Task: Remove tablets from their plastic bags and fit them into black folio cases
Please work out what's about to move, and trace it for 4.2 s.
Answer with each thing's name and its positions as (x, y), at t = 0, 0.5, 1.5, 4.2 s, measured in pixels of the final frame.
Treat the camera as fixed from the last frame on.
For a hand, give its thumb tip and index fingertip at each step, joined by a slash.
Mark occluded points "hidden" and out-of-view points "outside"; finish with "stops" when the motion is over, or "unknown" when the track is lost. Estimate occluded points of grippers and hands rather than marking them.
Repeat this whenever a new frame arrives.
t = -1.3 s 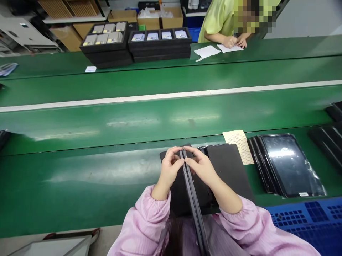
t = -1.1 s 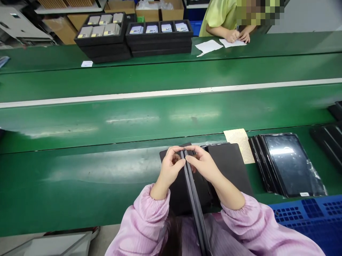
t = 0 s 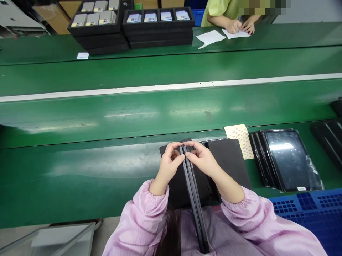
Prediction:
black tablet: (192, 198) (193, 198) (194, 194) (202, 198)
black tablet: (196, 198) (197, 198) (198, 194) (210, 193)
left hand: (183, 155)/(183, 146) (184, 154)/(183, 145) (187, 160)/(184, 143) (195, 177)/(181, 136)
right hand: (186, 154)/(182, 147) (187, 154)/(183, 146) (189, 160)/(185, 144) (200, 165)/(186, 139)

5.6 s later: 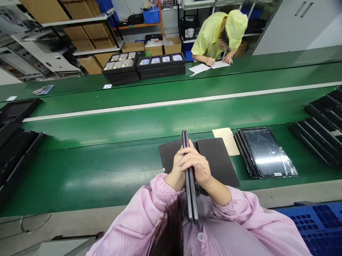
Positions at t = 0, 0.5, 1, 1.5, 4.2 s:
black tablet: (188, 178) (192, 181) (244, 174) (162, 168) (161, 158)
black tablet: (192, 178) (199, 188) (237, 182) (172, 164) (218, 160)
right hand: (198, 167)/(181, 176) (210, 180)/(187, 192) unknown

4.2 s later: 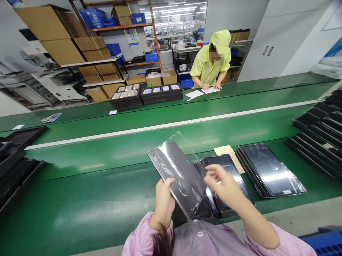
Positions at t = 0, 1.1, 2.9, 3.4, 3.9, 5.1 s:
black tablet: (179, 179) (197, 177) (202, 165) (202, 165) (202, 165) (191, 184)
stack of wrapped tablets: hidden hidden (221, 167) (287, 165) (281, 163) (286, 161)
left hand: (176, 180)/(173, 178) (190, 174)/(189, 173) (211, 168)/(205, 166) unknown
right hand: (196, 189)/(192, 179) (199, 179)/(206, 166) (227, 171)/(229, 156) (284, 156)/(284, 157) (281, 156)/(282, 158) (190, 181)/(189, 180)

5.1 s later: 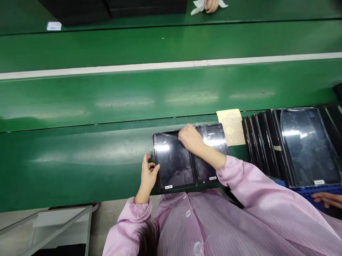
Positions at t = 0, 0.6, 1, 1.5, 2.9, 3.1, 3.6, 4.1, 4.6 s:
black tablet: (212, 151) (212, 151) (212, 151) (212, 151) (212, 151) (212, 151) (207, 152) (222, 157) (175, 159)
clear plastic film: (174, 159) (173, 156) (163, 133) (171, 158) (172, 155) (172, 155) (172, 155) (174, 162) hidden
clear plastic film: (212, 151) (212, 151) (212, 151) (212, 151) (211, 146) (204, 181) (212, 151) (224, 159) (173, 161)
right hand: (174, 153)/(174, 150) (192, 168)/(183, 174) (177, 140)/(176, 142) (202, 150)/(198, 148) (213, 149)/(211, 145) (211, 189)/(211, 195) (217, 149)/(221, 149) (234, 153)/(233, 150) (184, 155)/(190, 152)

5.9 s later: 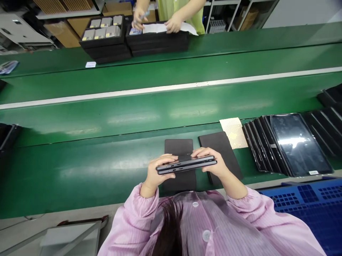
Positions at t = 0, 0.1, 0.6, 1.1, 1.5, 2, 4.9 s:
black tablet: (186, 168) (187, 166) (188, 168) (187, 170) (184, 173) (181, 169) (204, 194)
black tablet: (186, 163) (187, 161) (187, 163) (195, 170) (188, 173) (185, 170) (210, 189)
right hand: (201, 172)/(198, 159) (202, 172)/(198, 158) (203, 173)/(200, 159) (187, 168)/(191, 154) (184, 148)/(182, 144) (180, 144)/(179, 137) unknown

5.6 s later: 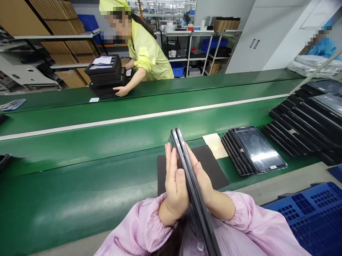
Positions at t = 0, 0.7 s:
left hand: (178, 170)/(173, 149) (176, 135)/(185, 147)
right hand: (198, 163)/(182, 141) (191, 136)/(188, 126)

